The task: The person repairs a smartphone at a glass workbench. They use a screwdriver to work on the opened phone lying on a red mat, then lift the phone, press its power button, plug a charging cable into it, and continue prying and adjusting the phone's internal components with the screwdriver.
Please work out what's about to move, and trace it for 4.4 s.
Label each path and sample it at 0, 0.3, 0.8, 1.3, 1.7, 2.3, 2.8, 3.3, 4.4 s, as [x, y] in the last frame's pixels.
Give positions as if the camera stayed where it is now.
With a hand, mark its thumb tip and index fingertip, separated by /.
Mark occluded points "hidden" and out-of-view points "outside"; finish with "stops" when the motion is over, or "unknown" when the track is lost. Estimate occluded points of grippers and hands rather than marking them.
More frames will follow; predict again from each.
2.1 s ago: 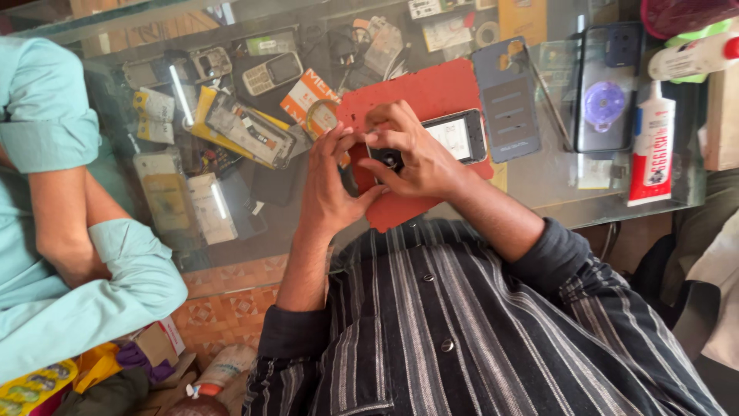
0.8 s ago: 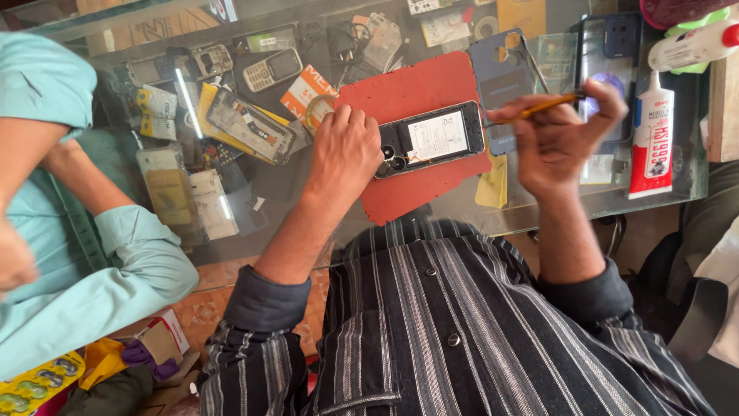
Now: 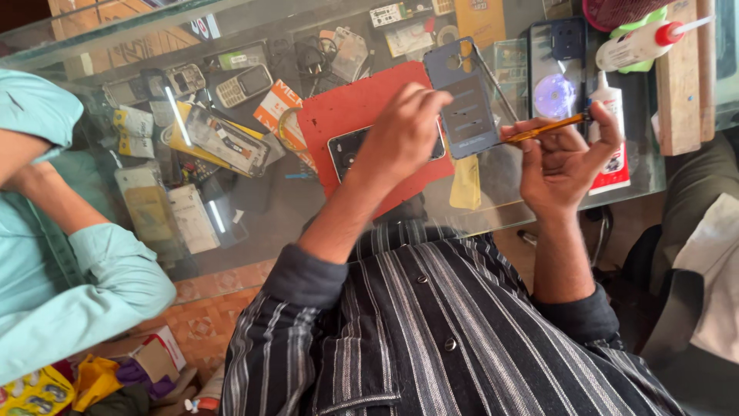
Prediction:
orange precision screwdriver: [543, 128] [501, 130] [457, 128] [428, 137] [433, 123] [453, 123] [441, 129] [442, 117] [505, 98]
left hand: [435, 121]/[443, 101] [407, 184]/[386, 126] [394, 182]/[387, 149] [393, 179]/[387, 147] [395, 177]/[392, 149] [394, 175]/[391, 146] [395, 174]/[392, 146] [400, 173]/[401, 140] [425, 130]/[425, 124]
right hand: [526, 137]/[588, 112] [489, 143]/[536, 112] [449, 140]/[480, 118] [430, 140]/[436, 132] [426, 142]/[441, 121] [438, 130]/[461, 117] [439, 135]/[453, 119] [432, 127]/[455, 106] [489, 106]/[536, 78]

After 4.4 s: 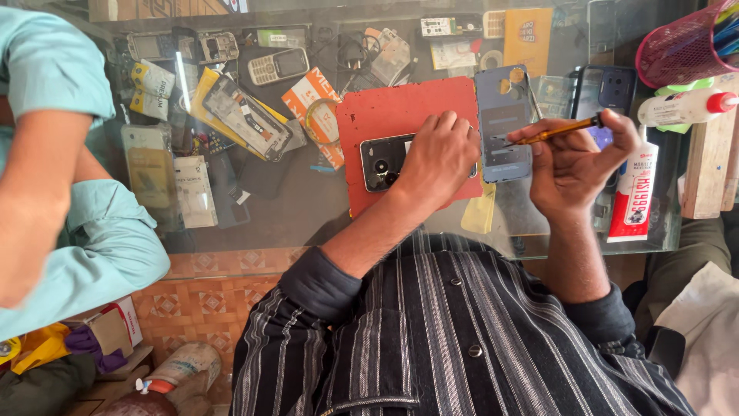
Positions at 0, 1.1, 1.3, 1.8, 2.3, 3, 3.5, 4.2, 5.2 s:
orange precision screwdriver: [557, 132] [501, 123] [495, 119] [479, 124] [492, 117] [478, 127] [484, 120] hidden [558, 130]
left hand: [461, 148]/[462, 142] [417, 160]/[415, 134] [415, 158]/[415, 132] [412, 157]/[415, 132] [411, 156]/[415, 133] [412, 155]/[415, 132] [411, 154]/[414, 133] [410, 153]/[414, 132] [463, 128]/[458, 118]
right hand: [535, 136]/[596, 119] [487, 136]/[528, 113] [484, 131]/[523, 109] [476, 132]/[492, 115] [481, 128]/[516, 101] [461, 133]/[480, 119] [476, 124]/[498, 108] [477, 131]/[493, 110] [538, 139]/[598, 114]

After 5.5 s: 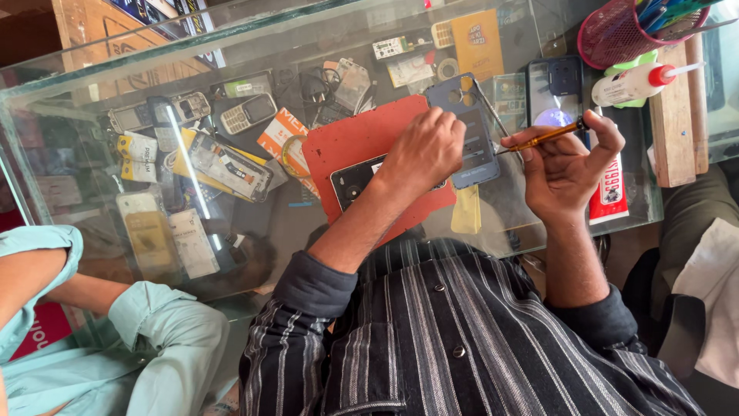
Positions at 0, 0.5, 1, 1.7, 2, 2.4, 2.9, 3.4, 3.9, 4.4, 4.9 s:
orange precision screwdriver: [543, 138] [470, 155] [459, 148] [448, 150] [449, 149] [449, 147] [450, 145] [436, 200] [395, 235] stops
left hand: [448, 138]/[447, 139] [403, 154]/[414, 140] unknown
right hand: [526, 147]/[582, 119] [461, 167]/[497, 143] [452, 156]/[479, 140] [453, 156]/[469, 137] [441, 166]/[445, 153] [435, 166]/[448, 153] [441, 152]/[458, 131] [443, 164]/[440, 146] [464, 183]/[462, 176] [463, 208]/[461, 202] [453, 220]/[447, 212]

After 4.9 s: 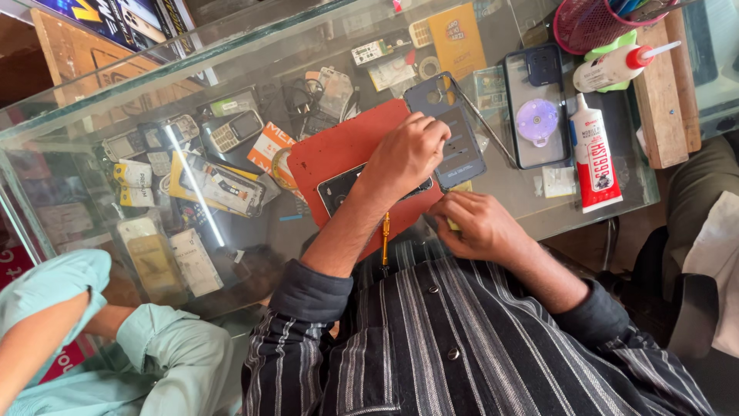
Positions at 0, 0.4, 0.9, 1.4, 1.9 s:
orange precision screwdriver: [386, 237] [386, 237] [398, 246] [449, 172] [442, 173]
left hand: [440, 142]/[441, 138] [381, 139]/[390, 129] [359, 163]/[366, 153] [397, 181]/[382, 151] [393, 183]/[379, 155]
right hand: [442, 220]/[436, 213] [411, 243]/[385, 229] [425, 236]/[406, 227] [447, 185]/[469, 163] [433, 186]/[461, 162]

